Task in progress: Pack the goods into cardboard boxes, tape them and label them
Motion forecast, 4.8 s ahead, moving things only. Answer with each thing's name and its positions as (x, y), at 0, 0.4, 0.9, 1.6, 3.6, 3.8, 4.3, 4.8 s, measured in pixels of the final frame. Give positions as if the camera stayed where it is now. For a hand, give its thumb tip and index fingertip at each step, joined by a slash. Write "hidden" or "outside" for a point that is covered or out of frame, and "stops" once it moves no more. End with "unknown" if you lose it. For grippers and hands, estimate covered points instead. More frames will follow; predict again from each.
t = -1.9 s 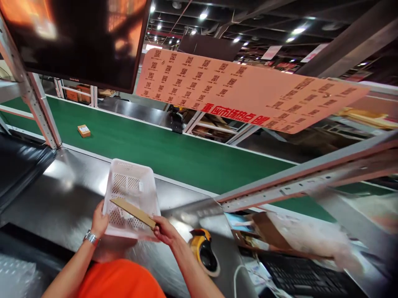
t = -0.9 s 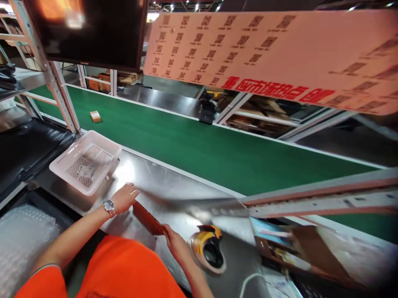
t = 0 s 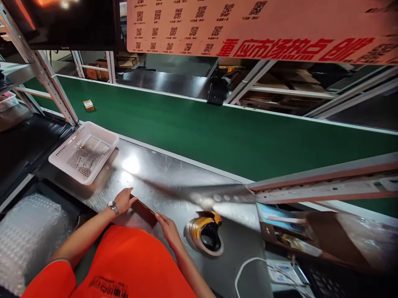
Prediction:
small brown cardboard box: (144, 212) (144, 212) (151, 207) (150, 206) (146, 213) stops
yellow tape dispenser with tape roll: (205, 233) (205, 233) (205, 233) (205, 233) (157, 206) (156, 206) (153, 207) (155, 213)
left hand: (135, 197)/(134, 189) (138, 199)/(139, 194) (147, 211)/(151, 194) (146, 217)/(147, 205) (144, 188)/(141, 196) (145, 183)/(142, 194) (140, 190)/(137, 198) (135, 197)/(135, 197)
right hand: (154, 212)/(152, 214) (155, 214)/(153, 215) (158, 205)/(156, 205) unknown

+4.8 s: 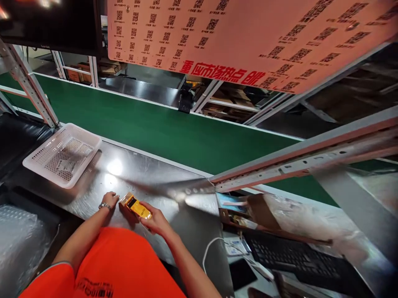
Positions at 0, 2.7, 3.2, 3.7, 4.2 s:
small brown cardboard box: (129, 214) (133, 191) stops
yellow tape dispenser with tape roll: (137, 209) (171, 208) stops
small bubble-wrapped item: hidden (85, 162) (129, 195) (137, 191) (144, 186)
left hand: (118, 197)/(118, 197) (85, 162)/(87, 165) (125, 189)/(129, 190) unknown
right hand: (140, 221)/(137, 203) (150, 202)/(150, 201) (131, 194)/(131, 198) unknown

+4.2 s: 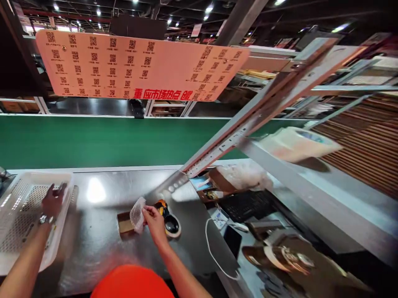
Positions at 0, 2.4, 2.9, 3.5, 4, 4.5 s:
small brown cardboard box: (126, 225) (129, 220) (130, 219) (134, 225) (132, 229) (130, 228)
small bubble-wrapped item: (137, 214) (136, 221) (131, 221) (136, 229) (131, 231) hidden
left hand: (63, 189)/(57, 186) (132, 227)/(127, 225) (132, 226)/(126, 223) (130, 228)/(131, 229) (124, 235)/(124, 224) (126, 233)/(119, 219)
right hand: (141, 207)/(142, 209) (142, 224)/(138, 217) (130, 216)/(132, 220) (134, 235)/(138, 242) (132, 233)/(138, 241) unknown

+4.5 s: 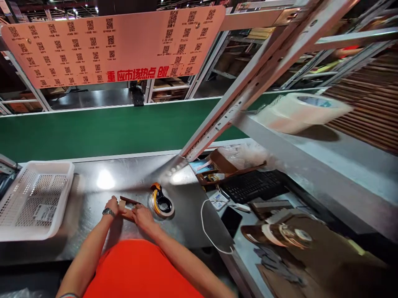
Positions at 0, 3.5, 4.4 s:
small brown cardboard box: (127, 209) (129, 217) (134, 222)
yellow tape dispenser with tape roll: (162, 202) (140, 216) (140, 218)
left hand: (124, 213)/(117, 202) (117, 207)/(115, 207) (129, 220)/(126, 207)

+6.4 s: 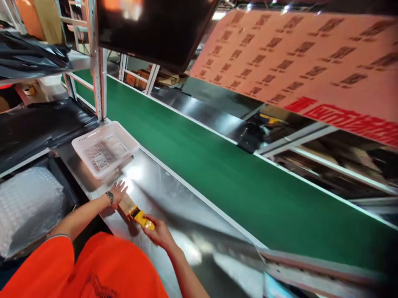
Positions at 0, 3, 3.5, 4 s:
small brown cardboard box: (126, 207) hidden hidden (166, 265)
yellow tape dispenser with tape roll: (141, 219) hidden hidden (181, 231)
white shipping label: (100, 161) hidden hidden outside

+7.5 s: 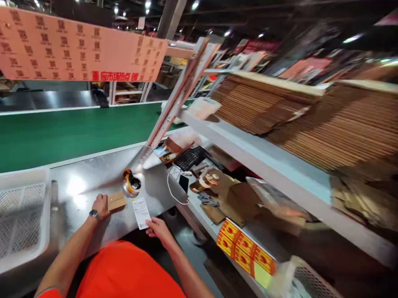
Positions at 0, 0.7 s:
white shipping label: (142, 213) (116, 207)
left hand: (109, 211)/(108, 199) (101, 207)/(102, 197)
right hand: (142, 220)/(146, 224) (118, 213)/(121, 214)

